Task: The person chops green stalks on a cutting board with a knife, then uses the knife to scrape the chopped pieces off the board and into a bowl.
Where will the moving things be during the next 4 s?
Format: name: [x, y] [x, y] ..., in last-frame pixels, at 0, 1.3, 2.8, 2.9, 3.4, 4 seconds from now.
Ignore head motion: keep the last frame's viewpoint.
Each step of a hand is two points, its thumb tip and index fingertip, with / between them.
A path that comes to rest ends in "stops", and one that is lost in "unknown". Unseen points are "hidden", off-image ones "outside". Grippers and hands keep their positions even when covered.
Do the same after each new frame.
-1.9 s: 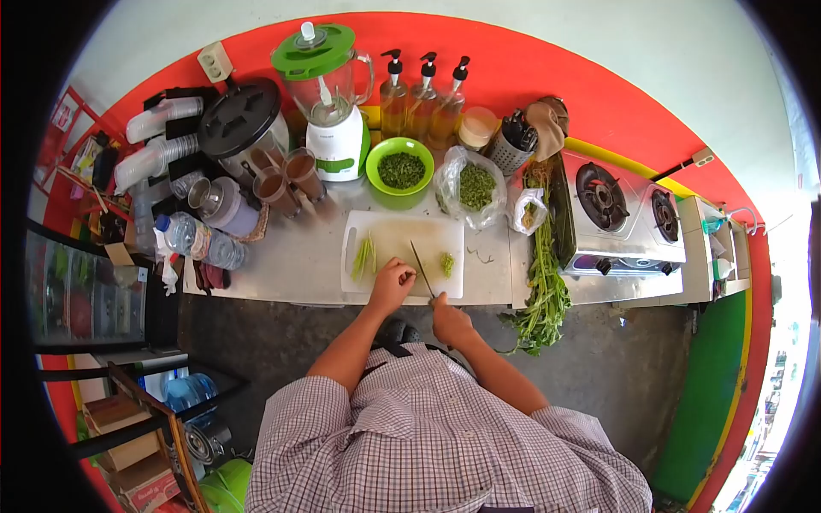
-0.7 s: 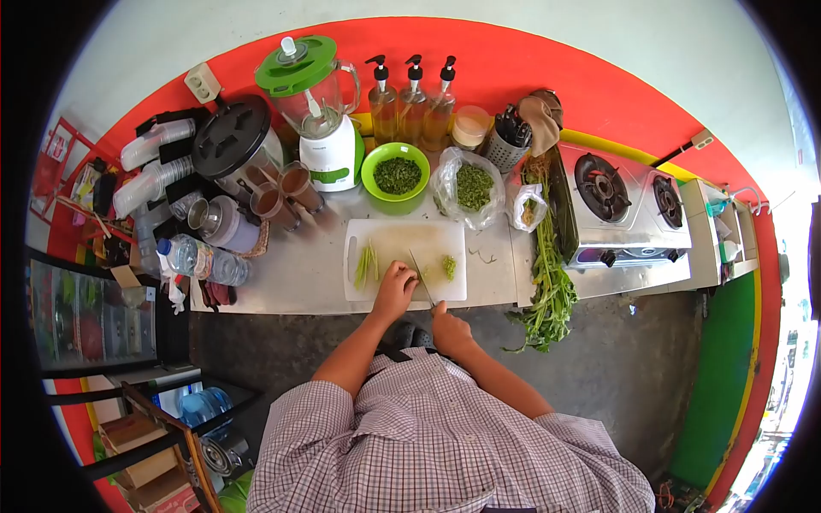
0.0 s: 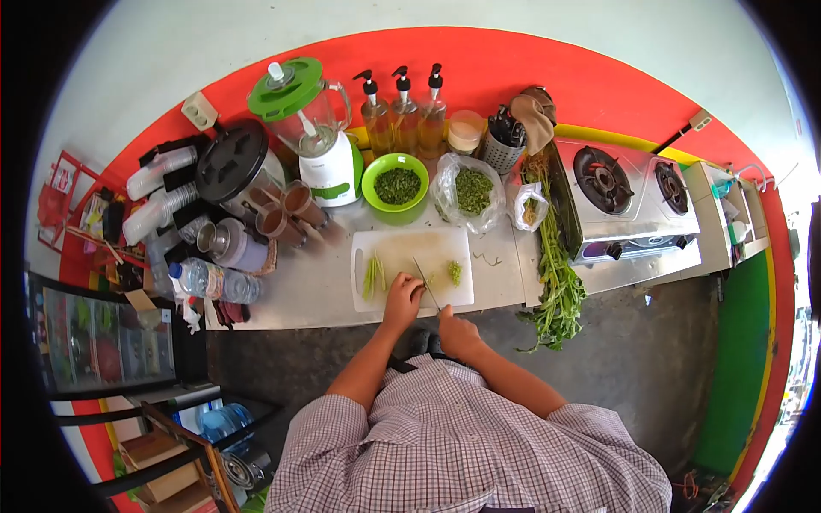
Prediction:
kitchen knife: [427, 287] [425, 283] [447, 280] [441, 280] [434, 273] [440, 286]
thin green stalks: [373, 273] [373, 273] [374, 272] [374, 269] [410, 283] [403, 287]
left hand: [422, 289]/[421, 284] [420, 287]/[419, 284] [379, 282]/[374, 278] [381, 282]/[377, 278] [407, 286]/[409, 281] [383, 292]/[384, 285]
right hand: [444, 334]/[450, 313] [447, 336]/[451, 313] [460, 320]/[470, 308] [456, 320]/[465, 307] [449, 308]/[461, 299] [454, 322]/[466, 315]

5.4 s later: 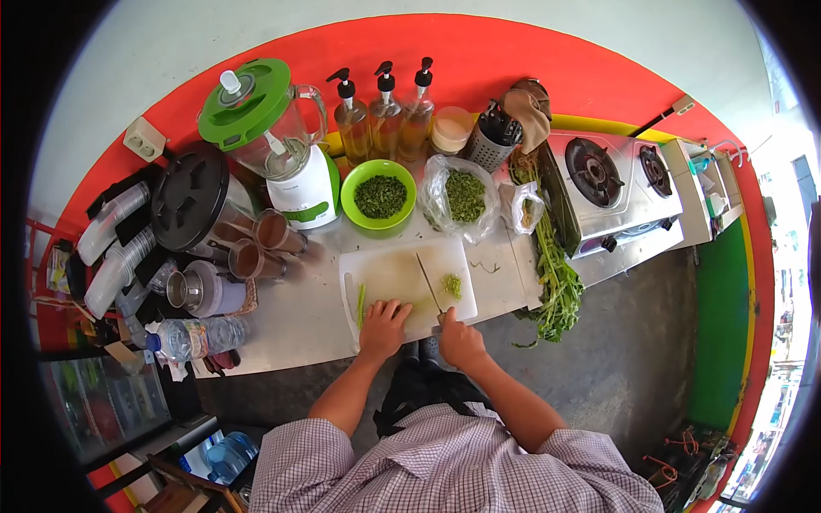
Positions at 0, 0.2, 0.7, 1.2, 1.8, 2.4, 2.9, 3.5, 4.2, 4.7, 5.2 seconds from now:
kitchen knife: [430, 286] [432, 301] [430, 298] [428, 295] [428, 304] [423, 294] [422, 296] [423, 304] [420, 298] stops
right hand: [447, 335]/[457, 311] [446, 353]/[455, 329] [445, 354]/[456, 326] [444, 348]/[453, 321] [444, 356]/[452, 330] [443, 346]/[450, 321] [442, 349]/[450, 323] [442, 353]/[449, 332] [440, 348]/[445, 323] stops

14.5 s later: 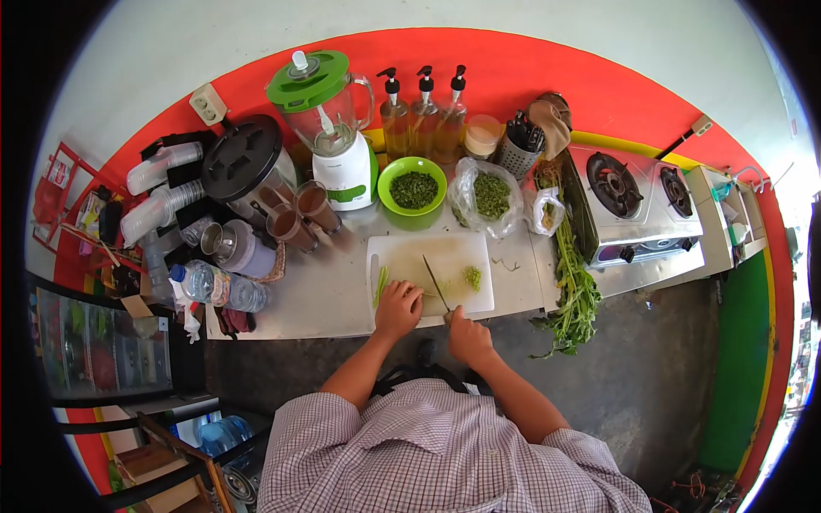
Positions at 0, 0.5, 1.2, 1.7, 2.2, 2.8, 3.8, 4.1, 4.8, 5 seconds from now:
right hand: [455, 337]/[464, 312] [457, 338]/[465, 313] [456, 349]/[465, 326] [456, 343]/[464, 318] [452, 341]/[458, 315] [448, 343]/[456, 321] stops

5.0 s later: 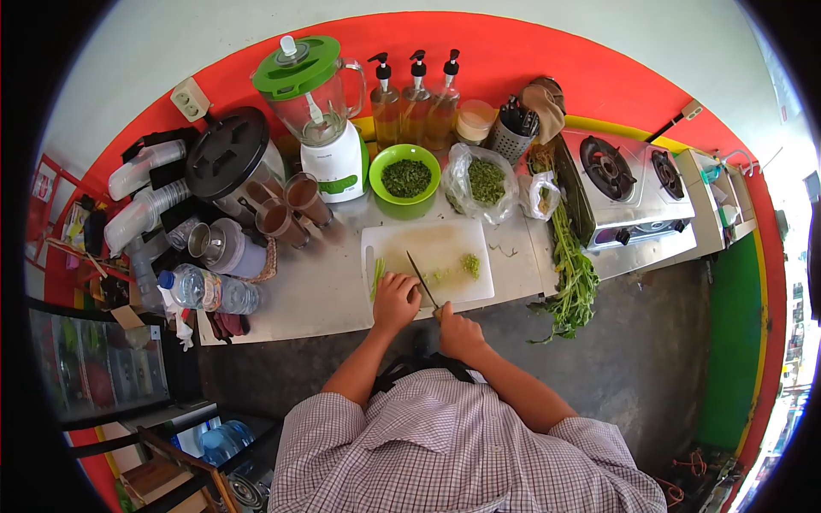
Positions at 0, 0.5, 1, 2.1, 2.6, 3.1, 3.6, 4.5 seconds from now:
kitchen knife: [423, 281] [422, 282] [422, 285] [420, 285] [461, 271] [442, 274] [439, 283] [434, 279]
right hand: [447, 332]/[452, 314] [447, 336]/[452, 306] [446, 337]/[451, 314] [442, 337]/[448, 314] [476, 325]/[484, 300] [451, 321]/[464, 309] [453, 332]/[464, 315] [455, 334]/[462, 307]

